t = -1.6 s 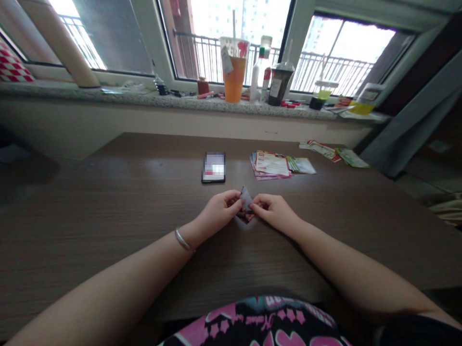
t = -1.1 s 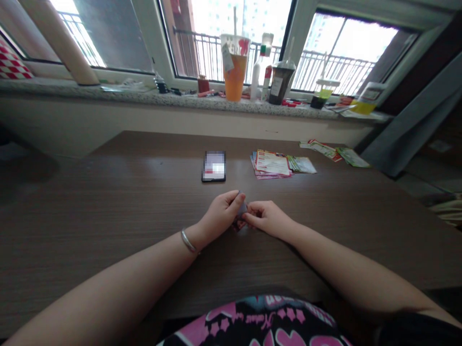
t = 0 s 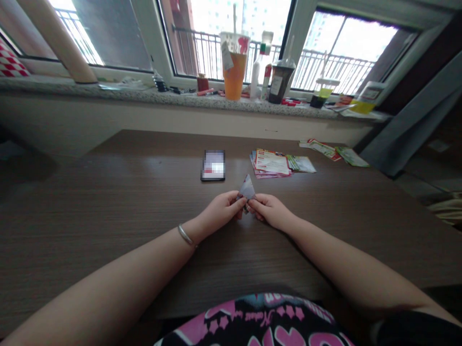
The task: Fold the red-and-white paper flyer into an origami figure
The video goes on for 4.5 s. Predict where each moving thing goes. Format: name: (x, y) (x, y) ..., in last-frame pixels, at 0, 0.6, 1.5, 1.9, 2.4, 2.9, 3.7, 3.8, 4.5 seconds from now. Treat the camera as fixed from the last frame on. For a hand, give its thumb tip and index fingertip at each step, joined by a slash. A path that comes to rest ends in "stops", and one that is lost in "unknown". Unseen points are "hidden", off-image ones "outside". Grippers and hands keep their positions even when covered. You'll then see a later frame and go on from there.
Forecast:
left hand: (250, 201)/(247, 207) (253, 209)/(251, 211) (241, 205)/(241, 204) (240, 210)/(245, 205) (243, 205)/(246, 199) (245, 203)/(246, 198) (245, 203)/(247, 202) (244, 203)/(246, 202) (247, 207)/(249, 203)
right hand: (246, 202)/(250, 211) (246, 200)/(245, 200) (259, 196)/(252, 189) (258, 200)/(251, 193) (256, 199)/(253, 199) (255, 199)/(257, 195) (251, 204)/(250, 203) stops

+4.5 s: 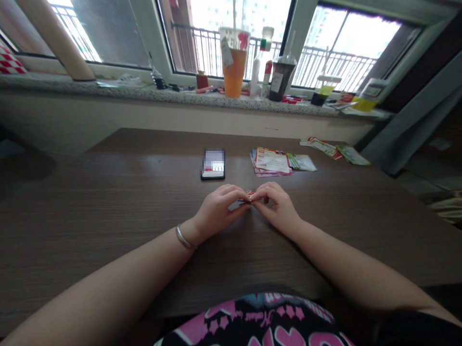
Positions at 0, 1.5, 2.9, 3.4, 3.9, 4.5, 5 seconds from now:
left hand: (248, 206)/(250, 203) (240, 219)/(250, 207) (240, 202)/(241, 193) (239, 200)/(242, 200) (238, 202)/(243, 204) (236, 205)/(242, 205) (234, 205)/(234, 208)
right hand: (252, 202)/(251, 202) (248, 201)/(249, 183) (247, 206)/(244, 189) (250, 201)/(245, 200) (253, 202)/(244, 204) (255, 202)/(247, 204) (254, 204)/(250, 206)

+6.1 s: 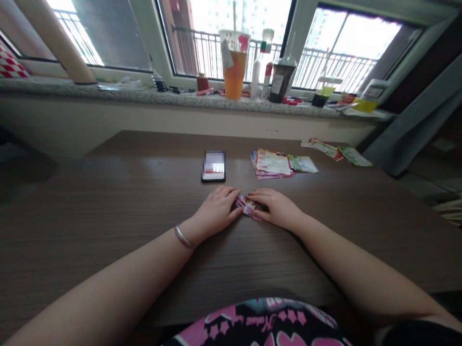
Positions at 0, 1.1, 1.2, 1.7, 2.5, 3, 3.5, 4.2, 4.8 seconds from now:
left hand: (243, 208)/(241, 193) (239, 203)/(246, 195) (239, 201)/(246, 197) (242, 207)/(248, 206) (242, 210)/(245, 212) (246, 214)/(245, 214) (241, 208)/(239, 197) (244, 211)/(245, 202) (239, 207)/(245, 205)
right hand: (252, 212)/(246, 199) (256, 208)/(251, 204) (258, 207)/(252, 205) (260, 206)/(254, 206) (258, 202)/(252, 202) (253, 211)/(251, 201) (252, 216)/(253, 205) (251, 214)/(254, 205) (255, 209)/(252, 208)

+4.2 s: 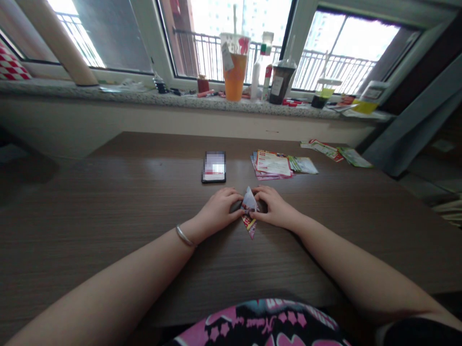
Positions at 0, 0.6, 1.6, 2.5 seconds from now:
left hand: (244, 211)/(245, 203) (239, 208)/(245, 206) (242, 211)/(249, 213) (238, 211)/(236, 215)
right hand: (251, 214)/(254, 206) (255, 210)/(252, 209) (256, 212)/(249, 215) (259, 214)/(256, 216)

